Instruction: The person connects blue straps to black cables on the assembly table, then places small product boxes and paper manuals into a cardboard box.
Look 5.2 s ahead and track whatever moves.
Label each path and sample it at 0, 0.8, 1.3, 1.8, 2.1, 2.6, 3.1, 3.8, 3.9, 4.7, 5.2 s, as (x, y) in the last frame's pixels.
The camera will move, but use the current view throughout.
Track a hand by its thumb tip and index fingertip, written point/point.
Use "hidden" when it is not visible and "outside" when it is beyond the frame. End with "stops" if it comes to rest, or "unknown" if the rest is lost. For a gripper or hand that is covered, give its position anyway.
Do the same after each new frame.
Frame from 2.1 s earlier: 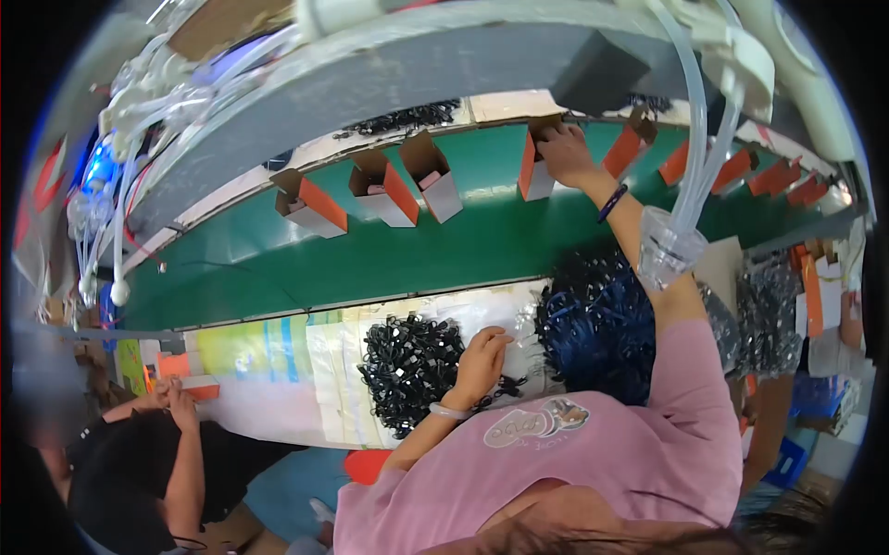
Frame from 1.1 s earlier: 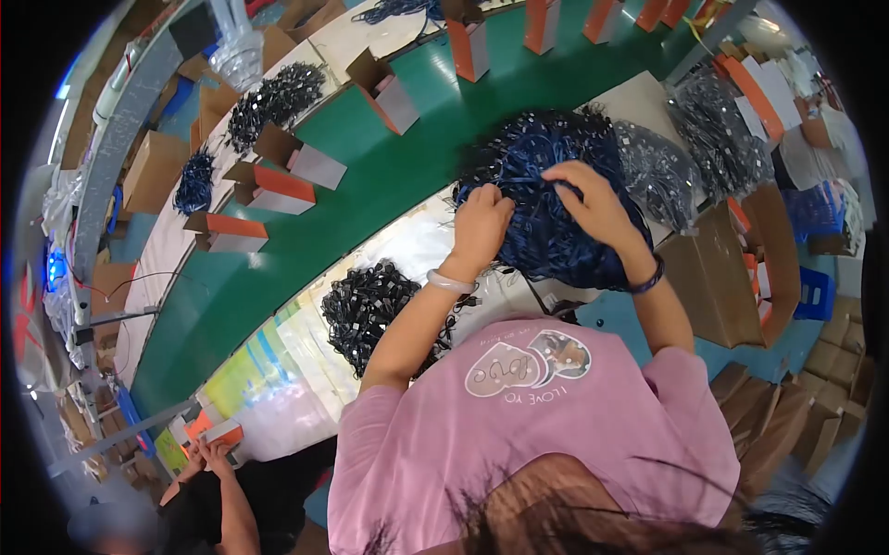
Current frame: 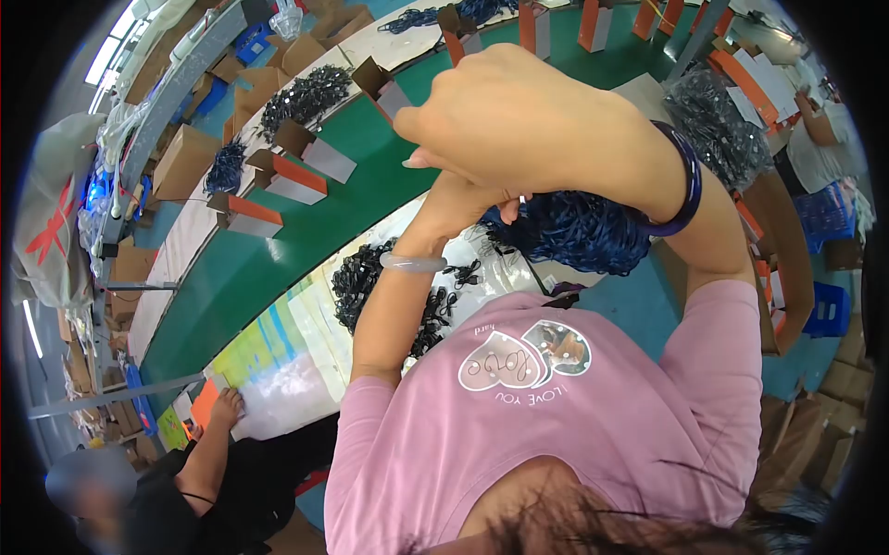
blue strap: hidden (476, 192) (519, 177) (479, 251) (474, 264) (454, 231) (459, 250) (465, 226) (452, 201) hidden hidden
coiled black cable: hidden hidden hidden (463, 274) (463, 274) (461, 258) (468, 256) (472, 232) (453, 203) hidden hidden
left hand: (532, 184)/(526, 182) (472, 219)/(461, 184) (479, 232)/(477, 226) (446, 256)/(448, 251) (450, 276)/(448, 268) (439, 266)/(433, 262) (450, 258)/(445, 253) (457, 241)/(458, 237) (444, 214)/(441, 204) (445, 233)/(452, 222) (492, 188)/(488, 176)
right hand: (440, 158)/(455, 128) (510, 201)/(519, 198) (563, 138)/(556, 114) (501, 262)/(514, 275) (491, 261)/(501, 269) (479, 209)/(480, 224) (458, 242)/(467, 240) (465, 220)/(456, 216) (460, 207)/(447, 197) (397, 61)/(393, 58) (488, 84)/(478, 76)

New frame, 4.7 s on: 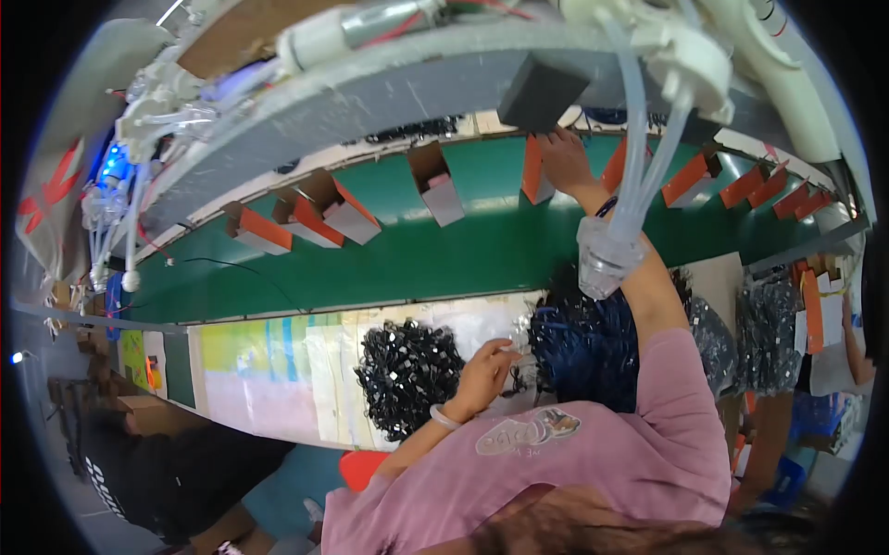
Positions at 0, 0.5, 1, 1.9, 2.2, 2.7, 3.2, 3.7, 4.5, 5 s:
blue strap: hidden hidden (618, 362) (620, 444) (608, 438) (589, 429) (589, 420) (558, 408) (519, 396) (508, 390)
left hand: (508, 363)/(519, 356) (572, 345)/(575, 332) (613, 362)/(618, 357) (610, 445)/(604, 435) (595, 429)/(608, 419) (583, 442)/(596, 420) (580, 432)/(577, 423) (529, 399)/(524, 389) (507, 399)/(505, 391) (507, 405)/(505, 404)
right hand: (541, 148)/(538, 140) (625, 243)/(620, 230) (619, 380)/(624, 355) (639, 471)/(638, 432) (588, 456)/(595, 401) (597, 452)/(591, 406) (610, 428)/(622, 377) (580, 420)/(572, 426) (531, 398)/(537, 396) (523, 389)/(523, 386)

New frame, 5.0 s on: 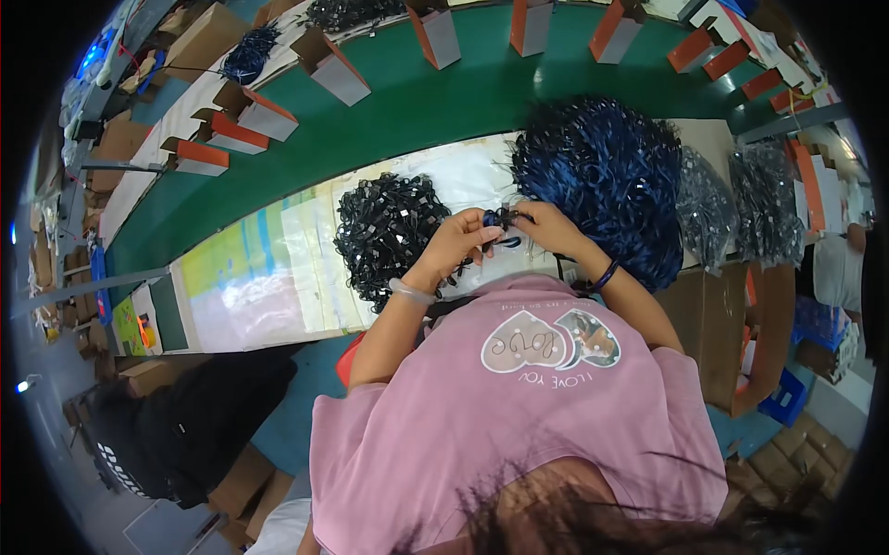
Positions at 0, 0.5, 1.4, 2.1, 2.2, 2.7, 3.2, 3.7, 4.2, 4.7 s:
blue strap: (497, 222) (503, 219) (503, 196) (519, 135) (530, 69) hidden hidden hidden hidden hidden
coiled black cable: (506, 222) (505, 219) (501, 190) (519, 135) (530, 69) hidden hidden hidden hidden hidden
left hand: (497, 234)/(495, 235) (497, 233)/(493, 234) (500, 205)/(500, 196) (507, 187)/(511, 161) (504, 187)/(506, 159) (485, 187)/(494, 177) (489, 193)/(497, 186) (534, 208)/(535, 197) (561, 206)/(556, 199) (543, 215)/(543, 201)
right hand: (513, 221)/(513, 220) (516, 210)/(518, 215) (517, 231)/(515, 232) (525, 129)/(515, 120) (527, 74)/(524, 65) (497, 7)/outside (498, 16)/outside (646, 173)/(641, 166) (632, 231)/(635, 211) (649, 226)/(641, 191)

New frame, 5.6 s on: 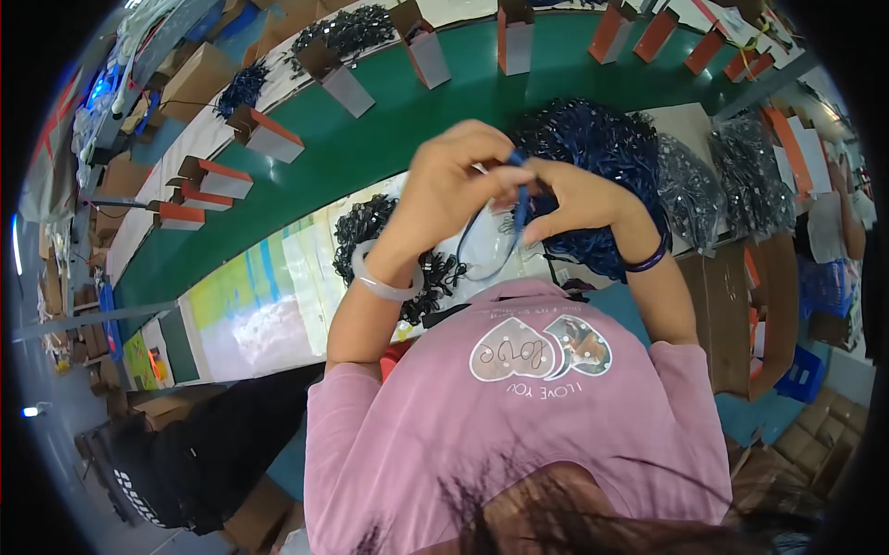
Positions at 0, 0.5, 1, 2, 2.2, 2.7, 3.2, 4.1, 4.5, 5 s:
blue strap: (517, 208) (476, 184) (463, 222) (484, 189) (493, 146) (478, 16) hidden hidden hidden hidden
blue strap: hidden hidden hidden hidden hidden hidden hidden hidden (636, 183) (583, 158)
left hand: (513, 174)/(513, 166) (478, 190)/(474, 178) (439, 206)/(443, 202) (474, 208)/(480, 193) (465, 247)/(464, 217) (485, 259)/(489, 230) (471, 247)/(480, 223) (567, 201)/(568, 196) (630, 183)/(631, 174) (534, 170)/(526, 167)
right hand: (523, 231)/(501, 170) (519, 217)/(516, 154) (479, 224)/(484, 227) (487, 182)/(479, 192) (491, 155)/(485, 159) (485, 23)/(479, 14) (484, 37)/(475, 32) (656, 254)/(650, 243) (620, 211)/(621, 174) (646, 154)/(636, 143)

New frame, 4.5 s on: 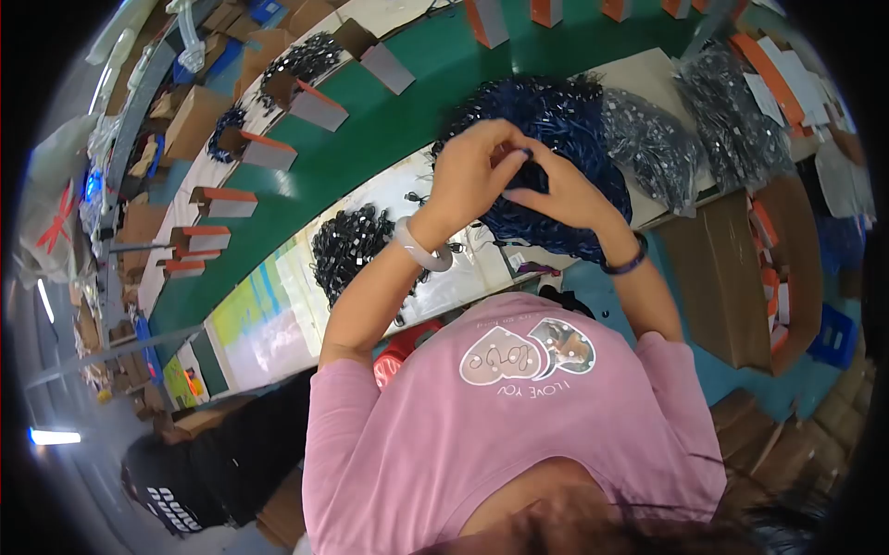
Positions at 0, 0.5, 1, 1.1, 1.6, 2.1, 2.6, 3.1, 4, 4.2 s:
blue strap: (525, 153) (415, 154) (404, 149) (408, 175) (421, 229) (436, 252) (426, 254) (417, 231) outside hidden
coiled black cable: hidden (440, 247) (440, 247) (440, 247) (440, 247) (440, 247) (434, 248) (427, 232) outside hidden
left hand: (513, 155)/(511, 145) (388, 177)/(380, 177) (385, 184)/(377, 184) (384, 186)/(378, 183) (450, 234)/(455, 220) (424, 263)/(421, 262) (425, 279)/(421, 273) (406, 241)/(405, 237) (427, 207)/(426, 193) (432, 212)/(433, 201)
right hand: (515, 188)/(510, 148) (462, 127)/(462, 118) (454, 131)/(466, 128) (467, 163)/(479, 154) (383, 221)/(396, 222) (457, 246)/(463, 238) (429, 236)/(443, 236) (419, 218)/(414, 216) outside (432, 23)/(427, 21)

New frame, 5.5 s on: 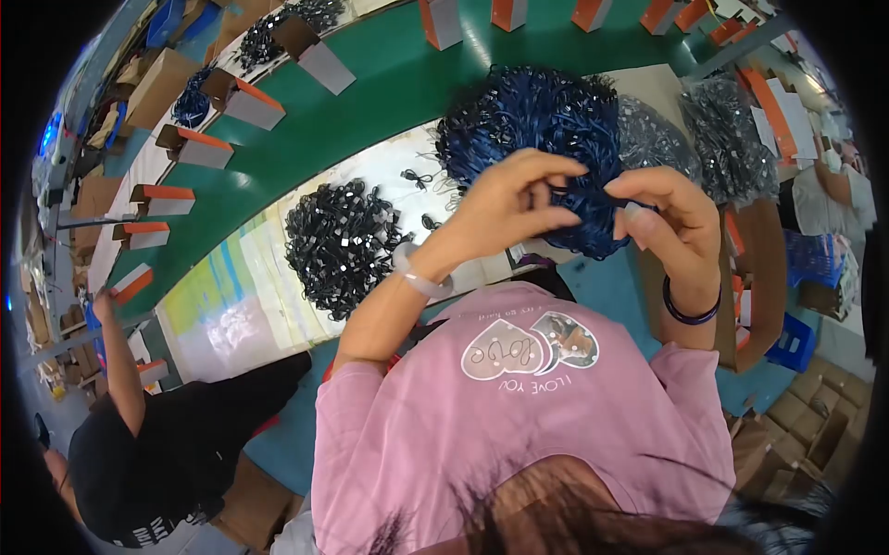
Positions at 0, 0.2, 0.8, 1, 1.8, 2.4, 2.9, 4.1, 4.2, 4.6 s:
blue strap: (611, 201) (602, 252) (534, 214) (520, 241) (443, 274) (467, 241) (447, 217) (488, 16) outside hidden
coiled black cable: (432, 223) (432, 223) (432, 223) (432, 223) hidden hidden (427, 205) (488, 16) outside hidden
left hand: (570, 224)/(578, 190) (593, 281)/(596, 264) (553, 278)/(542, 250) (506, 260)/(512, 253) (461, 248)/(460, 237) (433, 238)/(438, 228) (430, 217)/(430, 208) (475, 171)/(474, 145) (475, 175)/(477, 151) (465, 178)/(467, 159)
right hand: (630, 221)/(608, 185) (644, 236)/(616, 190) (527, 245)/(494, 212) (580, 226)/(554, 186) (455, 267)/(431, 234) (485, 247)/(488, 253) (478, 236)/(477, 241) (481, 22)/(480, 14) outside outside

